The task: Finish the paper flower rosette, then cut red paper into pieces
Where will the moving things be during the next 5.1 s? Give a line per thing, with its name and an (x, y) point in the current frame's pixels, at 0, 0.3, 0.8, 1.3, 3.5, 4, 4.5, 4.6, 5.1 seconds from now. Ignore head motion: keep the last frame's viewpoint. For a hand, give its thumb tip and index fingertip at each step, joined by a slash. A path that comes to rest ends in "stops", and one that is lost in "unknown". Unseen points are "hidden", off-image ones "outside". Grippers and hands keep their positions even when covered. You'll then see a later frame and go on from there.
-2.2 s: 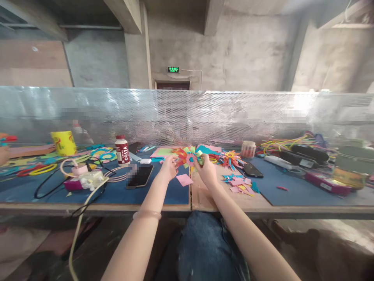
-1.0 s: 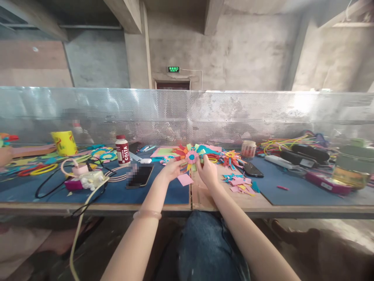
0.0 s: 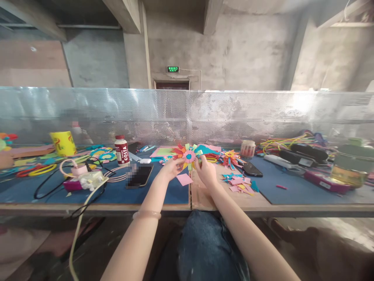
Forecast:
multicolored paper flower rosette: (189, 157) (188, 156) (188, 157) (188, 157) (187, 158) (184, 158) (188, 156) (190, 154) (199, 162)
left hand: (186, 160)/(184, 158) (185, 158)/(183, 157) (185, 159)/(183, 158) (186, 159)/(184, 158) (187, 157)/(185, 157) (184, 155)/(182, 157) (188, 155)/(186, 155) (188, 152)/(187, 153) (182, 144)/(191, 156)
right hand: (195, 160)/(197, 161) (195, 161)/(197, 161) (194, 161)/(196, 161) (194, 161)/(196, 161) (192, 162)/(194, 166) (189, 160)/(194, 165) (189, 159)/(189, 163) (191, 156)/(191, 159) (203, 162)/(202, 163)

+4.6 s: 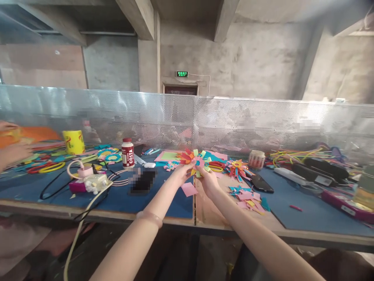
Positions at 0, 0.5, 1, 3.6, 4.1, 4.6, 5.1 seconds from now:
multicolored paper flower rosette: (197, 163) (206, 172) (206, 167) (212, 173) stops
left hand: (196, 160)/(194, 161) (190, 153)/(198, 165) (206, 169)/(207, 167) (213, 174)/(214, 176) (214, 175)/(217, 175) (214, 175)/(216, 175) (210, 174)/(210, 177)
right hand: (199, 165)/(198, 168) (211, 173)/(210, 174) (211, 167)/(209, 168) unknown

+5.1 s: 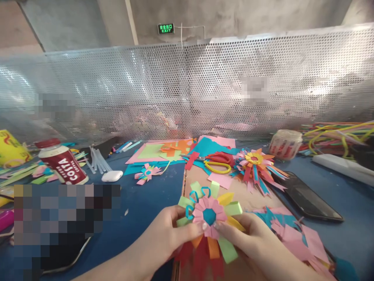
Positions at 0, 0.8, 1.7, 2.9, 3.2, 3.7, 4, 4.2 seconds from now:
multicolored paper flower rosette: (209, 218) (207, 215) (203, 217) (253, 156) (255, 159) stops
left hand: (209, 223)/(209, 215) (209, 219)/(209, 213) (196, 206)/(195, 207) (199, 216)/(201, 224) (188, 199)/(193, 206) (186, 200)/(192, 203) (189, 204)/(194, 208) (189, 204)/(194, 208)
right hand: (214, 221)/(216, 238) (216, 215)/(220, 225) (221, 205)/(221, 224) (255, 155)/(266, 160) (260, 157)/(273, 156) (261, 172)/(255, 165) (252, 230)/(235, 210) (262, 245)/(243, 217)

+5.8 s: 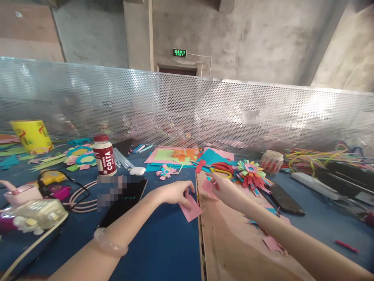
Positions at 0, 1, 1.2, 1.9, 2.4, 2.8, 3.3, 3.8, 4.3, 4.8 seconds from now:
small pink paper square: (210, 188) (199, 193) (196, 197) (198, 204) (194, 190) (186, 184) (184, 184) (185, 186) (188, 188) (189, 191)
large pink paper sheet: (156, 158) (156, 158) (156, 158) (156, 158) (156, 158) (156, 158) (156, 158) (160, 157) (165, 151) (163, 155)
light green paper sheet: (165, 155) (165, 155) (165, 155) (165, 155) (165, 155) (165, 155) (165, 155) (165, 153) (167, 151) (170, 148)
left hand: (189, 210)/(194, 195) (202, 185)/(201, 190) (197, 190)/(195, 196) (199, 197)/(199, 202) (191, 189)/(194, 188) (183, 185)/(187, 178) (182, 185)/(186, 182) (183, 185)/(186, 184) (186, 187)/(188, 187) (187, 190)/(191, 188)
right hand: (216, 186)/(205, 175) (207, 182)/(208, 189) (212, 166)/(208, 166) unknown

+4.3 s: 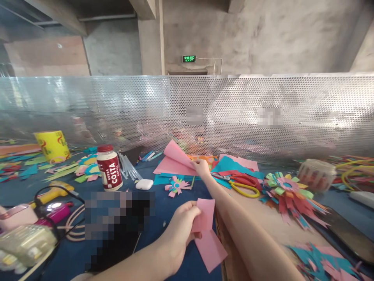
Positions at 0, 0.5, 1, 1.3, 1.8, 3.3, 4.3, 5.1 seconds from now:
small pink paper square: (204, 215) (207, 220) (207, 219) (207, 220) (209, 222) (213, 225) (212, 221) (212, 221)
red paper sheet: (215, 165) hidden hidden hidden hidden hidden (225, 134) (185, 184)
large pink paper sheet: (175, 160) (173, 164) (171, 166) (176, 162) (177, 161) (159, 172) stops
blue paper sheet: (231, 165) (231, 165) (231, 165) (231, 165) (231, 165) (231, 165) (229, 162) (224, 170)
left hand: (201, 213)/(205, 212) (203, 218)/(209, 215) (205, 218)/(210, 216) (206, 218)/(210, 216) (205, 220)/(211, 218) (209, 220)/(215, 219) (205, 209)/(201, 191) (180, 174)/(181, 164)
right hand: (190, 162)/(192, 163) (187, 165)/(189, 164) (185, 167)/(185, 168) (188, 164)/(188, 163) (189, 163)/(190, 162) (209, 169)/(210, 166) (246, 120)/(229, 118) (185, 166)/(175, 158)

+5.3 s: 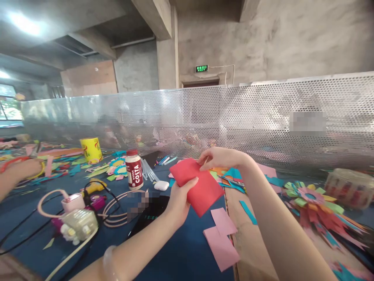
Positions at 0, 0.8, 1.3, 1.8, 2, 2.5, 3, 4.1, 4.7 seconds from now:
red paper sheet: (197, 185) (201, 186) (205, 190) stops
left hand: (197, 178)/(194, 169) (203, 182)/(199, 174) (204, 184)/(201, 177) stops
right hand: (202, 170)/(198, 164) (199, 164)/(200, 165) (202, 160)/(203, 163) (208, 160)/(209, 165) (209, 162)/(210, 166) (211, 162)/(212, 166) (205, 163)/(209, 166) (202, 166)/(206, 168) (205, 167)/(205, 168)

